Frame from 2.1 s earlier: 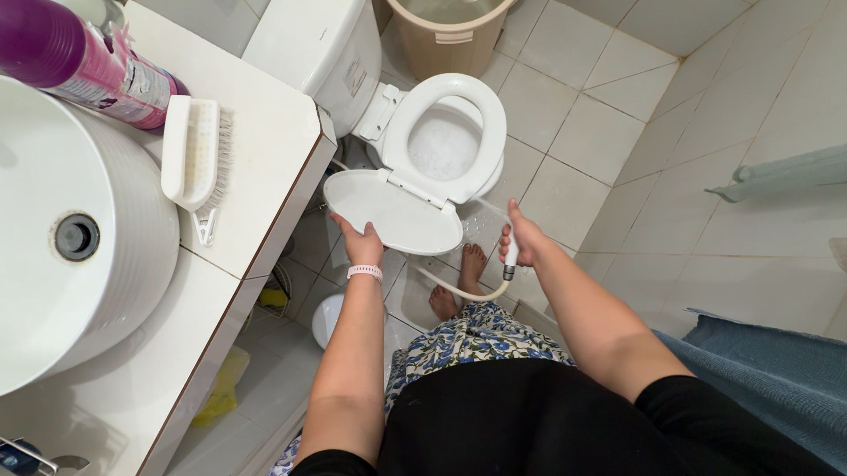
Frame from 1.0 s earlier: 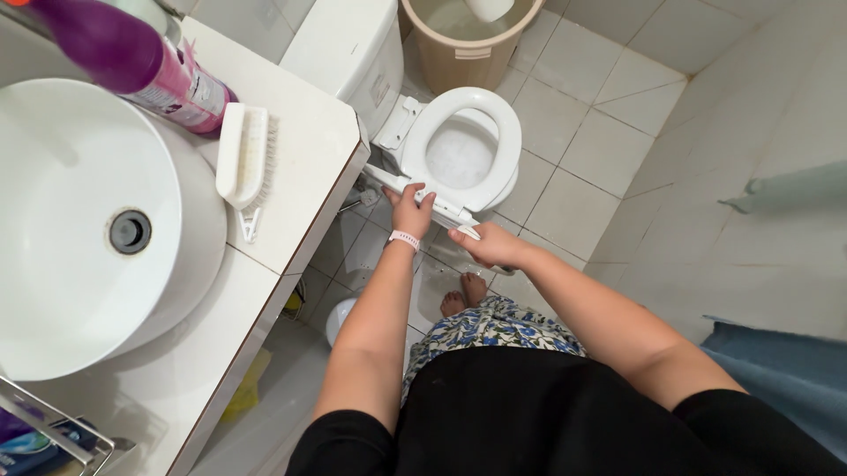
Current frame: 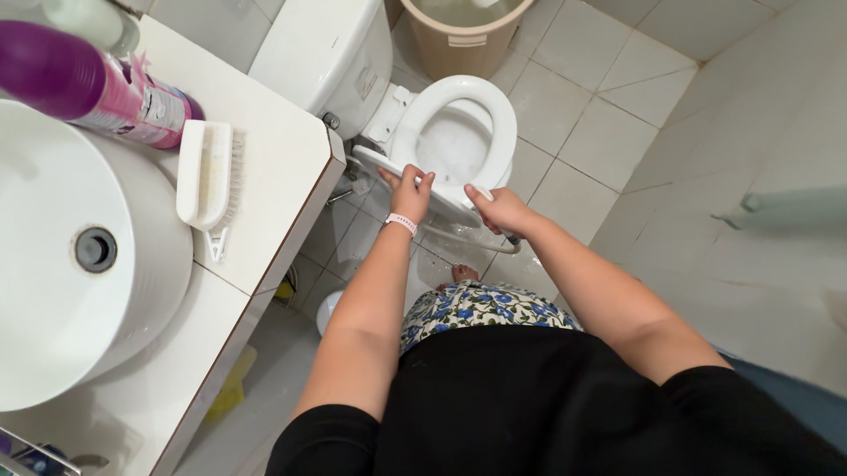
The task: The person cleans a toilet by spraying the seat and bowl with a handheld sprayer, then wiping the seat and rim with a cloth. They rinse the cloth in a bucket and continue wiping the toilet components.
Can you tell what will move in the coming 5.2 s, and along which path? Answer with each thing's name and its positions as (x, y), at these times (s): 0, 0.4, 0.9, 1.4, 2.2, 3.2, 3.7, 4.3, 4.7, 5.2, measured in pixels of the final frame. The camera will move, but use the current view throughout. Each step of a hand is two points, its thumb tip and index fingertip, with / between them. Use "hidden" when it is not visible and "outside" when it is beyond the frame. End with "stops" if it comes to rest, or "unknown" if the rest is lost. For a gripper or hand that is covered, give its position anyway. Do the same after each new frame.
white toilet seat with lid: (443, 193) (438, 193) (440, 191) (440, 189) (436, 191) (422, 196) (421, 198) (414, 201) (422, 198) (422, 180)
white handheld bidet sprayer: (490, 205) (488, 194) (491, 178) (500, 184) (541, 203) (517, 264) (490, 277) (435, 264) (451, 259) (467, 259)
left hand: (432, 175)/(424, 173) (431, 180)/(423, 179) (429, 182)/(421, 181) (427, 182)/(419, 182) (424, 188)/(415, 187) (415, 209)/(405, 206) (413, 213)/(402, 210) (398, 216)/(380, 187) (410, 211)/(414, 199) (451, 206)/(463, 204)
right hand: (467, 186)/(486, 219) (467, 170)/(484, 205) (472, 149)/(482, 186) (480, 158)/(489, 193) (542, 153)/(535, 188) (545, 221)/(522, 247) (505, 231)/(490, 262) (407, 250)/(426, 275) (432, 247)/(442, 274) (453, 245)/(455, 273)

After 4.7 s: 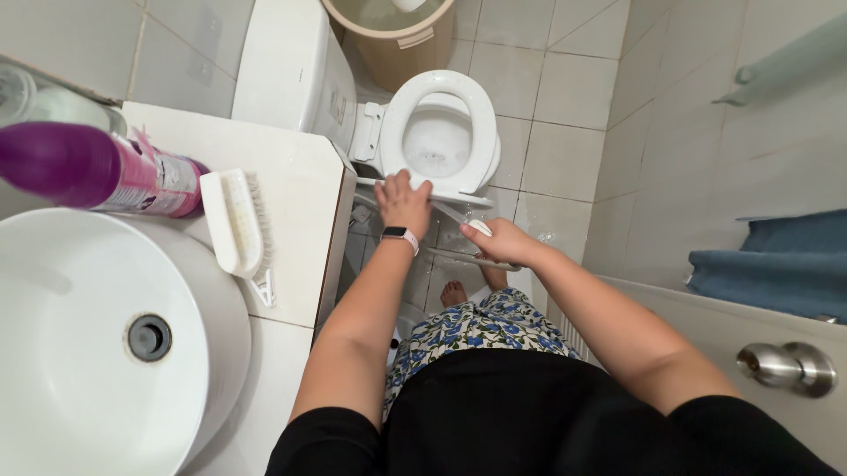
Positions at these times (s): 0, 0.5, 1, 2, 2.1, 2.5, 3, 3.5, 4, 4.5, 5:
white toilet seat with lid: (434, 186) (427, 171) (428, 165) (434, 156) (438, 146) (499, 76) (555, 80) (507, 117) (479, 126) (463, 140) (460, 133)
white handheld bidet sprayer: (484, 233) (499, 227) (506, 221) (544, 239) (551, 242) (557, 212) (596, 179) (575, 204) (577, 186) (566, 177) (543, 196)
left hand: (427, 204)/(427, 190) (463, 186)/(473, 180) (460, 175)/(465, 173) (474, 169)/(480, 163) (469, 150)/(476, 138) (472, 76)/(474, 51) (507, 51)/(506, 26) (455, 69)/(449, 49) (407, 76)/(392, 59) (395, 105)/(379, 93) (394, 102)/(376, 90)
right hand: (463, 227)/(480, 251) (482, 218)/(492, 245) (489, 209)/(500, 239) (540, 200)/(537, 231) (552, 196)/(545, 228) (561, 165)/(552, 202) (637, 135)/(606, 167) (599, 156)/(580, 186) (598, 134)/(580, 168) (576, 123)/(565, 158) (548, 158)/(542, 185)

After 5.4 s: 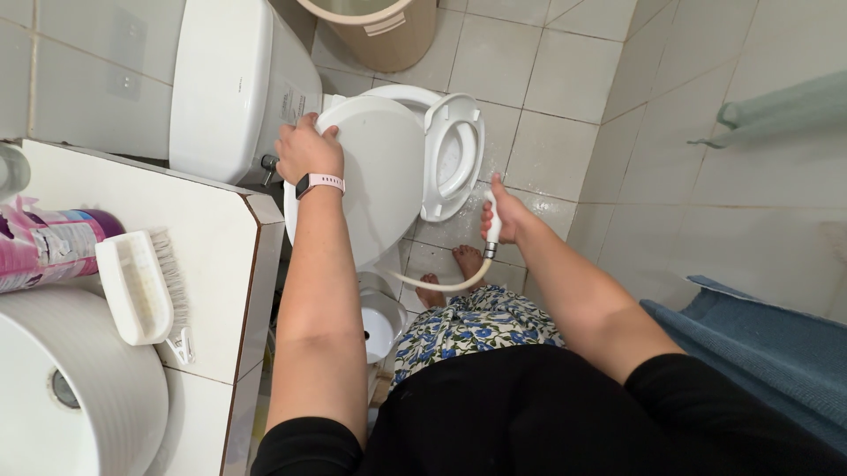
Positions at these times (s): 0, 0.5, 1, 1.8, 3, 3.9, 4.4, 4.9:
white toilet seat with lid: (405, 165) (407, 172) (407, 189) (272, 279) (365, 302) (432, 292) (451, 293) (472, 308)
white handheld bidet sprayer: (494, 221) (443, 200) (509, 191) (494, 154) (424, 124) (413, 99) (457, 111) (477, 132)
left hand: (333, 132)/(314, 119) (354, 130)/(332, 116) (383, 182)/(367, 166) (266, 340)/(226, 322) (363, 335)/(336, 343) (419, 339)/(396, 362) (440, 346)/(420, 369) (465, 349)/(446, 369)
right hand: (496, 173)/(488, 208) (419, 178)/(434, 214) (502, 133)/(499, 172) (462, 138)/(486, 164) (365, 101)/(401, 120) (352, 73)/(387, 96) (404, 111)/(439, 117) (424, 137)/(458, 141)

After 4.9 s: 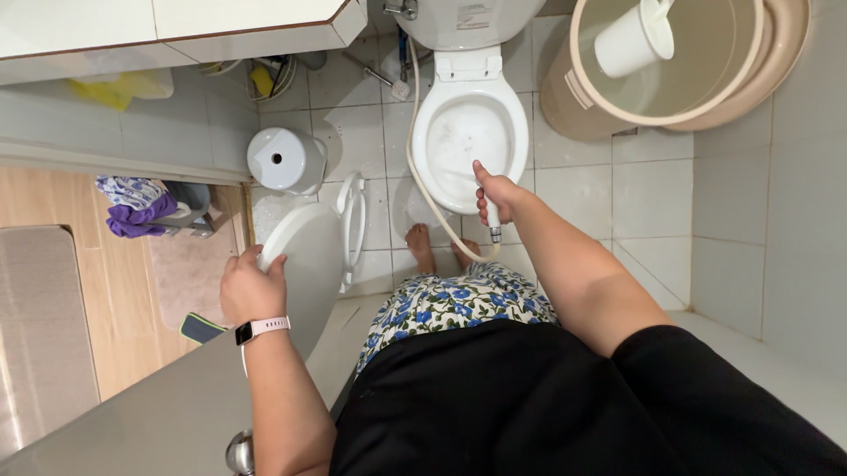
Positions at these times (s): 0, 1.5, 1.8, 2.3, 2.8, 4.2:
white toilet seat with lid: (326, 255) (327, 255) (328, 247) (313, 229) (287, 213) (280, 205)
white handheld bidet sprayer: (492, 210) (523, 215) (498, 184) (480, 157) (456, 143) (475, 153)
left hand: (284, 260)/(259, 249) (287, 260)/(264, 250) (287, 255)/(264, 244) (272, 241)/(249, 231) (257, 226)/(236, 217) (245, 213)/(225, 206)
right hand: (474, 161)/(480, 195) (564, 181)/(536, 199) (514, 130)/(500, 164) (493, 101)/(480, 139) (469, 85)/(457, 125) (509, 99)/(485, 131)

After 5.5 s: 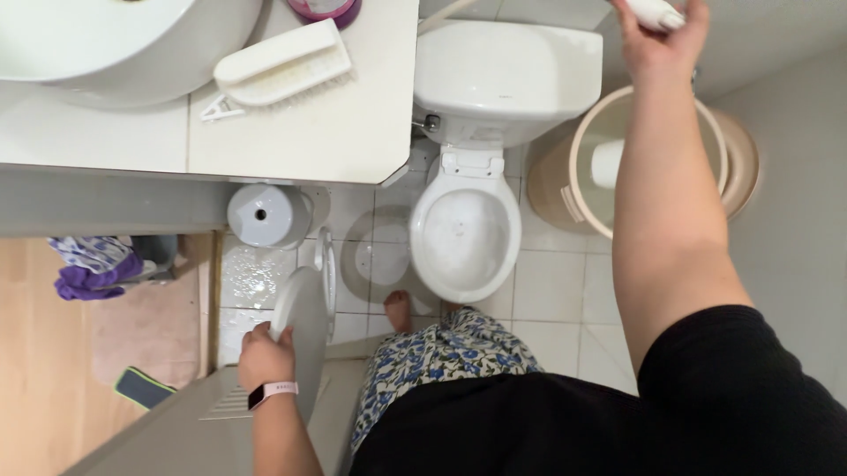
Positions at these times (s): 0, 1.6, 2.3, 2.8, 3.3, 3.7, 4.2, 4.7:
white toilet seat with lid: (312, 304) (391, 336) (428, 328) (417, 305) stops
white handheld bidet sprayer: (654, 13) (616, 37) stops
white scrub brush: (282, 69) (457, 147) (514, 178) (462, 159) (470, 161) (469, 158) (489, 162) (461, 184)
left hand: (289, 328)/(266, 325) (392, 361)/(380, 373) (422, 348)/(404, 363) (436, 348)/(426, 362) (434, 340)/(424, 350) (436, 340)/(427, 351) stops
right hand: outside (458, 172)/(484, 129) (518, 192)/(522, 164) (473, 166)/(465, 147) (479, 166)/(472, 149) (483, 163)/(475, 149) (499, 160)/(493, 150) (467, 190)/(466, 179)

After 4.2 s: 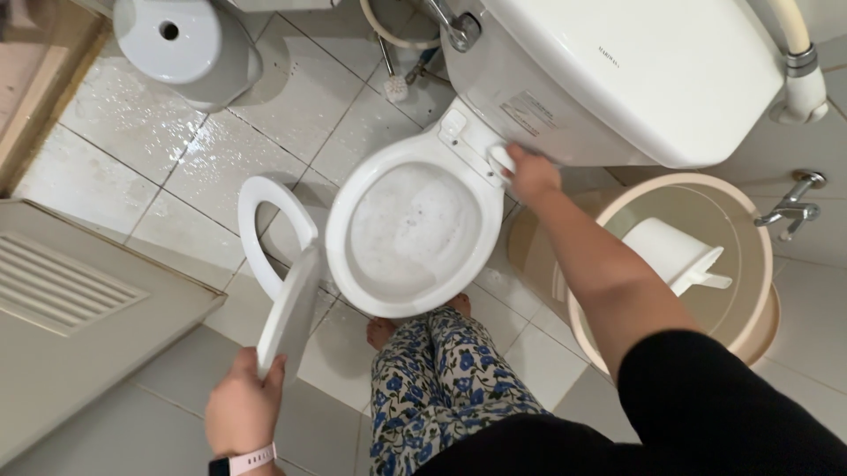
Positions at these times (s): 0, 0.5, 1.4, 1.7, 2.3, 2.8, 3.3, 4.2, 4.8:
white scrub brush: (500, 161) (448, 166) (459, 181) (518, 187) (503, 210) (515, 193) (478, 142) (480, 132) (440, 117)
left hand: (281, 358)/(257, 362) (280, 362)/(258, 368) (282, 365)/(260, 373) (280, 363)/(257, 371) (280, 357)/(256, 362) (285, 349)/(261, 353) (283, 348)/(261, 353) (286, 358)/(266, 368) (292, 358)/(276, 365)
right hand: (511, 168)/(512, 150) (451, 179)/(458, 164) (462, 188)/(471, 176) (509, 189)/(520, 189) (505, 188)/(505, 198) (510, 185)/(515, 195) (476, 152)/(491, 142) (475, 143)/(489, 136) (438, 131)/(447, 109)

